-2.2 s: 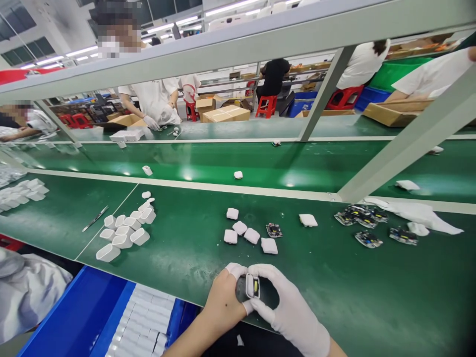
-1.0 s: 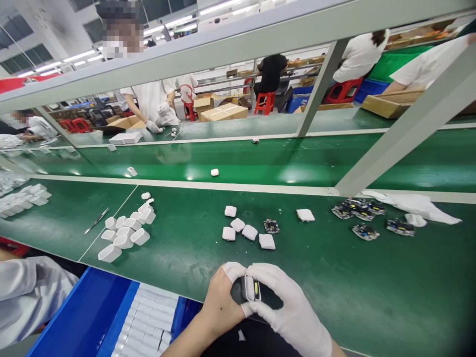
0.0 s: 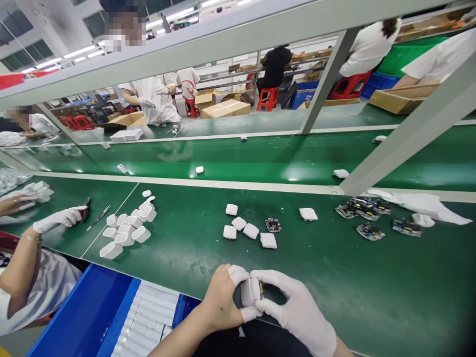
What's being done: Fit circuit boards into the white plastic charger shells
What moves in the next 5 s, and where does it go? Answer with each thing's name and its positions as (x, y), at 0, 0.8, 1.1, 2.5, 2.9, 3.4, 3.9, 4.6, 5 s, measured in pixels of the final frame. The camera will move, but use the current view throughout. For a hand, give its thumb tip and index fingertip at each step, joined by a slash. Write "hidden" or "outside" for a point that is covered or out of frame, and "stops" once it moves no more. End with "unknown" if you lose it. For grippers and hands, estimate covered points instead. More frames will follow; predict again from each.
white plastic charger shell: (246, 293) (249, 293) (247, 297) (247, 284) (247, 283) (246, 282) (247, 289) (245, 285) (244, 284)
circuit board with white cover: (257, 289) (262, 297) (262, 291) (272, 281) (273, 276) (273, 273) (267, 284) (253, 285) (248, 285)
left hand: (259, 306)/(252, 281) (252, 303)/(250, 301) (246, 308)/(247, 302) (245, 302)/(246, 265) (247, 299)/(248, 266) (246, 300)/(248, 267) (264, 293)/(266, 272) (245, 297)/(249, 272) (245, 297)/(249, 271)
right hand: (262, 298)/(250, 280) (251, 287)/(259, 302) (249, 284)/(256, 293) (278, 268)/(261, 264) (278, 270)/(269, 272) (276, 263)/(263, 263) (273, 268)/(253, 275) (254, 293)/(246, 270) (252, 292)/(238, 268)

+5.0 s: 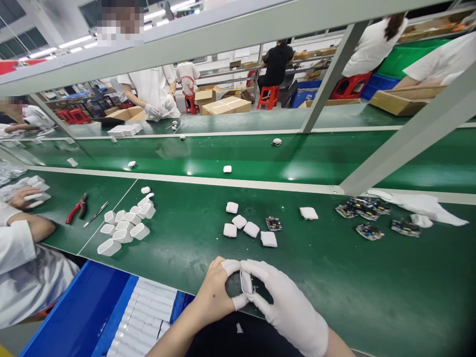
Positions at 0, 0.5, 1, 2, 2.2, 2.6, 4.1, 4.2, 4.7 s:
white plastic charger shell: (244, 282) (242, 283) (242, 283) (254, 305) (263, 338) (269, 351) (286, 303) (278, 290) (244, 175)
circuit board with white cover: (248, 283) (247, 282) (247, 283) (254, 294) hidden hidden hidden hidden hidden
left hand: (245, 295)/(249, 269) (246, 294)/(249, 271) (245, 294)/(247, 270) (254, 312)/(253, 281) (261, 337)/(260, 300) (272, 343)/(264, 319) (250, 263)/(274, 293) (247, 260)/(269, 288) (207, 237)/(201, 218)
right hand: (252, 290)/(239, 266) (250, 289)/(234, 266) (251, 289)/(237, 264) (255, 319)/(250, 294) (261, 324)/(252, 317) (258, 325)/(265, 342) (273, 281)/(261, 285) (271, 274)/(258, 273) (244, 180)/(245, 181)

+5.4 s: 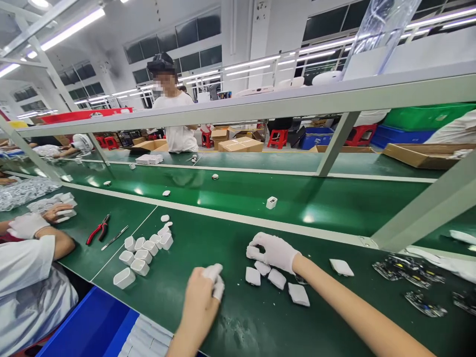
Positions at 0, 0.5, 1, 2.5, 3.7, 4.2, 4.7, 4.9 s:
white plastic charger shell: (215, 281) (273, 324) (268, 321) (265, 334) (273, 344) (267, 343) (272, 342) (267, 343)
circuit board with white cover: (253, 252) (278, 297) (326, 353) (277, 337) (279, 345) (279, 346) (292, 346) (279, 345)
left hand: (213, 283)/(219, 266) (264, 320)/(257, 279) (264, 338)/(267, 296) (267, 347)/(269, 333) (268, 338)/(271, 322) (268, 356)/(270, 340) outside/(272, 339) outside/(269, 343)
right hand: (254, 236)/(254, 236) (275, 285)/(268, 301) (327, 337)/(301, 327) (279, 350)/(263, 305) (275, 351)/(265, 304) (283, 356)/(266, 326) (292, 350)/(287, 322) (282, 354)/(268, 323)

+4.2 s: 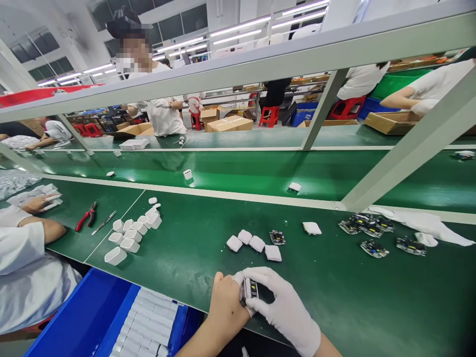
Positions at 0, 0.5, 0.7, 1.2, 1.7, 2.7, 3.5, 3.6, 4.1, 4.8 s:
right hand: (256, 297)/(242, 277) (260, 290)/(257, 270) (255, 295)/(243, 274) (255, 295)/(244, 273) (254, 294)/(243, 274) (253, 298)/(244, 274) (248, 293)/(247, 270) (248, 295)/(245, 275) (254, 294)/(247, 275) (256, 294)/(247, 271)

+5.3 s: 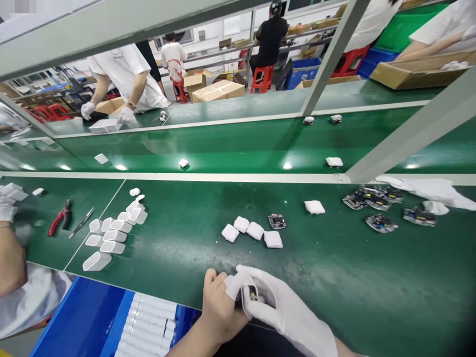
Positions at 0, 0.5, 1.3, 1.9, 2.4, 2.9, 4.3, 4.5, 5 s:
white plastic charger shell: (248, 299) (250, 326) outside hidden outside (236, 155) (193, 174) stops
white plastic charger shell: (138, 215) (138, 215) (138, 215) (138, 215) (138, 215) (138, 215) (230, 287) (229, 292) (242, 274)
circuit board with white cover: (334, 162) (334, 162) (334, 162) (334, 162) (334, 162) hidden (247, 291) (244, 296) (257, 341)
left hand: (250, 291)/(249, 279) (271, 334)/(247, 318) outside/(260, 346) outside/(280, 327) (247, 339)/(282, 350) (155, 243)/(150, 228) (259, 322)/(252, 269) (254, 310)/(252, 270) (252, 332)/(262, 309)
right hand: (241, 299)/(232, 271) (256, 334)/(243, 317) (267, 349)/outside outside (263, 325)/(250, 332) (232, 157)/(235, 154) (246, 306)/(239, 281) (245, 305)/(238, 276) (255, 347)/(248, 311)

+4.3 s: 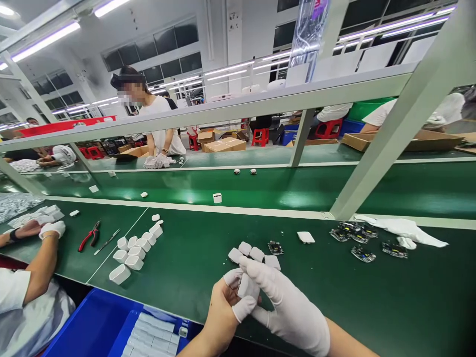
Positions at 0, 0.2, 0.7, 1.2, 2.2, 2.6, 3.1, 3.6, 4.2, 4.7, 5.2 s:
white plastic charger shell: (237, 285) (235, 288) (246, 283) (246, 284) (245, 306) stops
circuit board with white cover: (249, 287) (247, 292) (258, 332) (270, 294) (250, 295) (249, 294) (249, 297) (252, 294) (252, 297) (253, 293) (252, 292)
left hand: (256, 295)/(252, 271) (253, 289)/(252, 271) (254, 325)/(264, 319) (236, 298)/(249, 266) (251, 318)/(250, 300) (250, 318)/(249, 303) (252, 317)/(249, 304) (249, 304)/(250, 284) (253, 316)/(253, 299) stops
right hand: (248, 297)/(242, 260) (248, 296)/(242, 269) (258, 348)/(251, 307) (279, 287)/(266, 281) (254, 307)/(244, 285) (256, 308)/(243, 293) (256, 310)/(245, 285) (252, 299)/(244, 279) (255, 309)/(248, 282) (259, 305)/(250, 282) (258, 302)/(251, 284)

